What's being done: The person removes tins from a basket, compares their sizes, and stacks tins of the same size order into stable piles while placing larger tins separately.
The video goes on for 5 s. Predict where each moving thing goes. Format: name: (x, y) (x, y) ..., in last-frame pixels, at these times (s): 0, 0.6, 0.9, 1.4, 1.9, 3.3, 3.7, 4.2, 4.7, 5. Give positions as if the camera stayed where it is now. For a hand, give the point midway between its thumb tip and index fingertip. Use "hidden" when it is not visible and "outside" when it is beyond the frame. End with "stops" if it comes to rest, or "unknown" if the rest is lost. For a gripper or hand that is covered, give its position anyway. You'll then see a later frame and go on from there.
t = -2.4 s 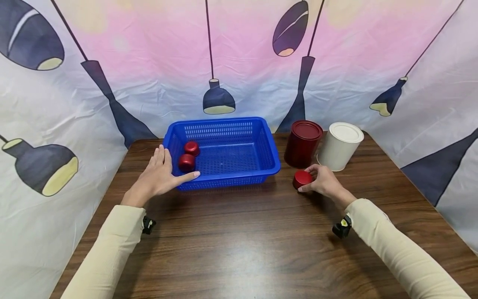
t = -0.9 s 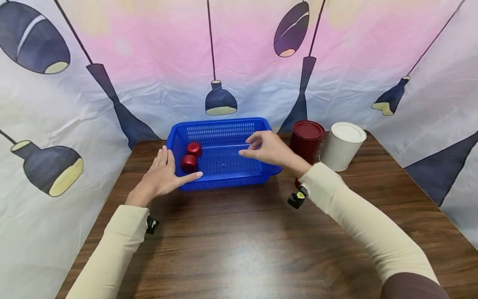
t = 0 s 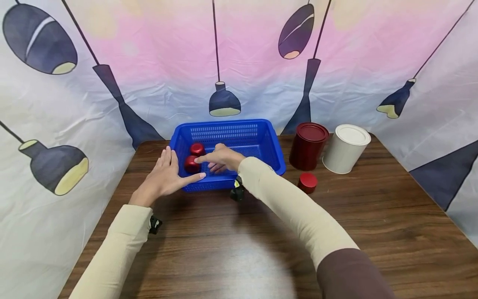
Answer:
small red tin: (192, 164) (193, 166) (192, 166) (193, 167) (194, 166) (201, 165) (206, 161) (215, 155) (227, 147) (238, 140)
right hand: (199, 157) (189, 162) (187, 163) (184, 160) (188, 160) (195, 164) (201, 157) (211, 149) (220, 150) (230, 143)

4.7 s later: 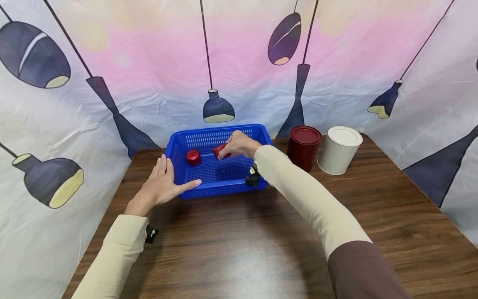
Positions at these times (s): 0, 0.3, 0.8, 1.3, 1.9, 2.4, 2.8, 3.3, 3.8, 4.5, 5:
small red tin: (221, 152) (232, 145) (256, 139) (278, 148) (300, 164) (306, 177) stops
right hand: (214, 156) (224, 148) (250, 140) (272, 151) (294, 166) (301, 178) (301, 179) (296, 165) (249, 153) (193, 166) (187, 169)

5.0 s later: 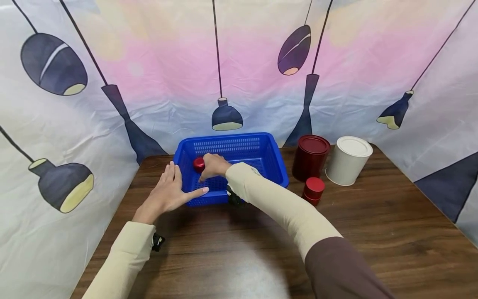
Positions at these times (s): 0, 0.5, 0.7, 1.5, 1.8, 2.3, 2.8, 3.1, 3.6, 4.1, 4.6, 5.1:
small red tin: (199, 164) (199, 164) (199, 164) (199, 164) (198, 164) (201, 166) (210, 172) (212, 171) (208, 166) (211, 161) (220, 154) (230, 150)
right hand: (195, 175) (189, 169) (188, 166) (188, 163) (187, 165) (191, 168) (196, 170) (199, 169) (197, 163) (202, 160) (212, 158) (222, 155)

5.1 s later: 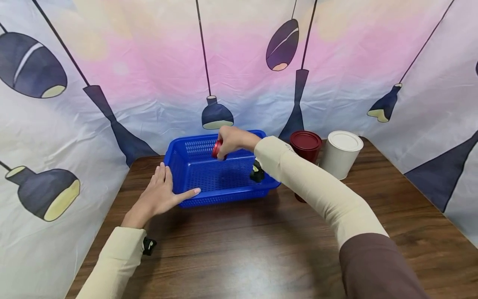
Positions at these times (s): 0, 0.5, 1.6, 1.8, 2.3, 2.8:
small red tin: (219, 149) (234, 146) (287, 151) (296, 158) (307, 172) hidden
right hand: (213, 155) (226, 151) (280, 153) (289, 159) (301, 172) unknown

